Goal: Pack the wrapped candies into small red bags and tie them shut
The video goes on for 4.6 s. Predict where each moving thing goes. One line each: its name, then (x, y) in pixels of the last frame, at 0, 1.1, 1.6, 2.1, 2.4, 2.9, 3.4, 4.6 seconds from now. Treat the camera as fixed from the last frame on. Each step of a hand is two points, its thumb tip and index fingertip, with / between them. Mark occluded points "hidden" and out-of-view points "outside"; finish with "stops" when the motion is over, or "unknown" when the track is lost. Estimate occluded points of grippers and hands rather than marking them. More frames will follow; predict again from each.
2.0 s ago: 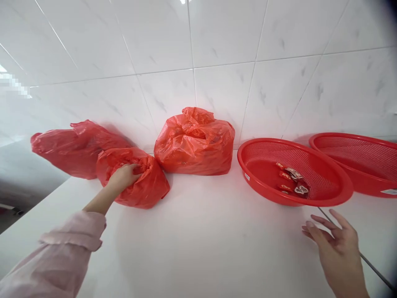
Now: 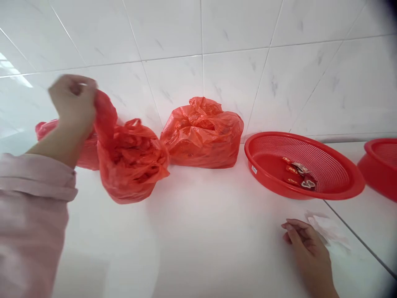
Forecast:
red plastic bag stuffed with bags: (130, 164) (138, 182) (120, 179) stops
small red plastic bag: hidden hidden (226, 177) (227, 186) (221, 192) (229, 198) (255, 235) (240, 230)
left hand: (88, 84)/(84, 83) (144, 158)/(147, 147) (158, 144)/(157, 134) (199, 187)/(202, 178) (204, 196)/(206, 185) (182, 189)/(181, 192) (230, 214)/(233, 210) (207, 189)/(212, 189)

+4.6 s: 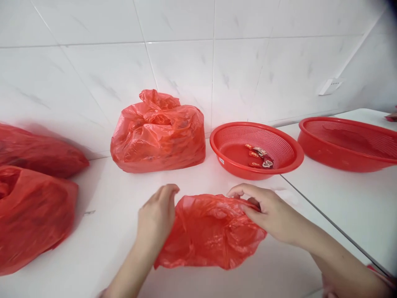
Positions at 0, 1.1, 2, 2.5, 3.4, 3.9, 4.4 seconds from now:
small red plastic bag: (210, 232) (213, 219) (218, 219) (228, 228) (226, 228) stops
red candy with gold lettering: (255, 165) (255, 165) (255, 165) (248, 176) (228, 206) (231, 227) (231, 227)
left hand: (171, 195)/(177, 193) (191, 210)/(199, 201) (185, 212)/(195, 206) (199, 214)/(199, 201) (197, 217)/(200, 199) (194, 220)/(199, 199) (193, 219)/(199, 199)
right hand: (242, 209)/(231, 203) (224, 211)/(207, 211) (237, 234)/(214, 204) (254, 160)/(246, 156) (227, 197)/(218, 204) (253, 143)/(246, 141) unknown

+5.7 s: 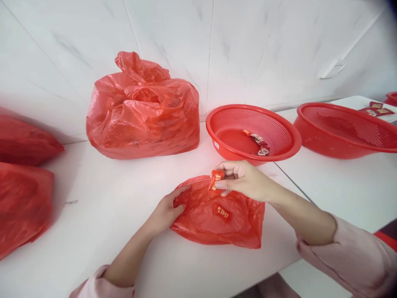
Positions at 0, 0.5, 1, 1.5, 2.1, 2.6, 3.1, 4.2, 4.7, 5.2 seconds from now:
red candy with gold lettering: (216, 179) (212, 190) (215, 197) (232, 181) (210, 213) stops
red candy with gold lettering: (246, 132) (246, 132) (246, 132) (246, 132) (246, 132) (246, 132) (238, 128) (218, 192) stops
right hand: (214, 185)/(215, 181) (209, 197)/(214, 194) (210, 190)/(209, 192) (243, 176)/(239, 172) (240, 158)/(233, 157) (251, 132)/(248, 125) (236, 115)/(239, 124) (234, 179)/(226, 176) unknown

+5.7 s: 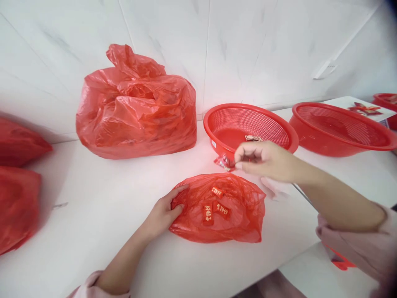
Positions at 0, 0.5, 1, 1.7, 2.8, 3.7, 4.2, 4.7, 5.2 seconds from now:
small red and silver candy: (223, 162) (206, 201) stops
maroon candy packet with white label: (259, 147) (259, 147) (254, 148) (231, 159) (198, 196) (202, 189) (205, 190) (204, 190) (214, 188)
white tissue: (275, 188) (275, 188) (275, 188) (275, 188) (275, 188) (206, 166) (212, 170) (219, 169) (227, 165)
left hand: (183, 204)/(188, 186) (182, 205)/(188, 187) (183, 206)/(188, 187) (184, 204)/(188, 186) (183, 195)/(185, 203) (194, 177)/(194, 188) (197, 181)/(197, 197) (194, 181)/(192, 197) (201, 186)/(197, 202)
right hand: (235, 168)/(238, 168) (224, 170)/(228, 168) (256, 157)/(255, 155) (232, 156)/(229, 154) (212, 187)/(206, 187) (226, 180)/(216, 176) (209, 166)/(203, 165) (218, 168)/(202, 166) (232, 154)/(209, 165)

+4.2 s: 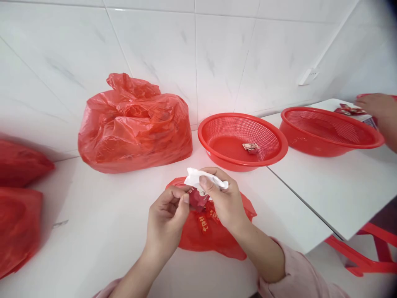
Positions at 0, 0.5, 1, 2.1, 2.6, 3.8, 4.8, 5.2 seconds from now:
small red plastic bag: (210, 222) (210, 222) (210, 222) (210, 222) (210, 222) (206, 214) (202, 225) (202, 225)
maroon candy packet with white label: (198, 199) (197, 199) (206, 197) (190, 213) (205, 211) (201, 198) hidden hidden
cream and brown candy packet: (250, 147) (250, 147) (250, 147) (250, 147) (250, 147) (249, 146) (209, 205) (199, 200)
white tissue: (203, 180) (209, 179) (217, 174) (276, 180) (256, 189) stops
left hand: (189, 192)/(191, 207) (187, 192)/(187, 207) (193, 196)/(191, 212) (184, 205)/(180, 218) (195, 197)/(190, 212) (190, 203)/(197, 192) (208, 207)/(218, 201) (189, 190)/(203, 190)
right hand: (200, 177)/(196, 176) (207, 178)/(194, 177) (220, 164)/(202, 175) (272, 171)/(271, 182) (253, 196)/(249, 183) (243, 145)/(244, 143) (239, 184)/(228, 175) (262, 187)/(259, 186)

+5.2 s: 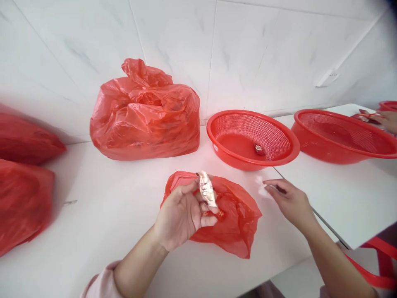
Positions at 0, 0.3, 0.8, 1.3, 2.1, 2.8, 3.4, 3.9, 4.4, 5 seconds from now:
cream and brown candy packet: (208, 191) (196, 199) (189, 227) (220, 177) (206, 201) (243, 197) (233, 190) (243, 203) (245, 186) (254, 177)
white tissue: (263, 186) (231, 187) (204, 218) (220, 194) (194, 175) (198, 180) (207, 183) (172, 165) (187, 209) (203, 187)
left hand: (198, 181)/(211, 182) (187, 183)/(213, 194) (185, 187)/(221, 217) (213, 194)/(209, 202) (196, 181)/(194, 181) (188, 179)/(184, 174) (185, 177)/(194, 172) (144, 158)/(154, 149) (161, 170)/(166, 153) (184, 185)/(178, 188)
right hand: (269, 187)/(265, 185) (244, 187)/(239, 180) (198, 223)/(193, 204) (232, 181)/(233, 175) (219, 204)/(213, 197) (239, 170)/(241, 175) (215, 180)/(215, 195) (227, 195)/(228, 207) (219, 193)/(214, 164) (233, 173)/(230, 156)

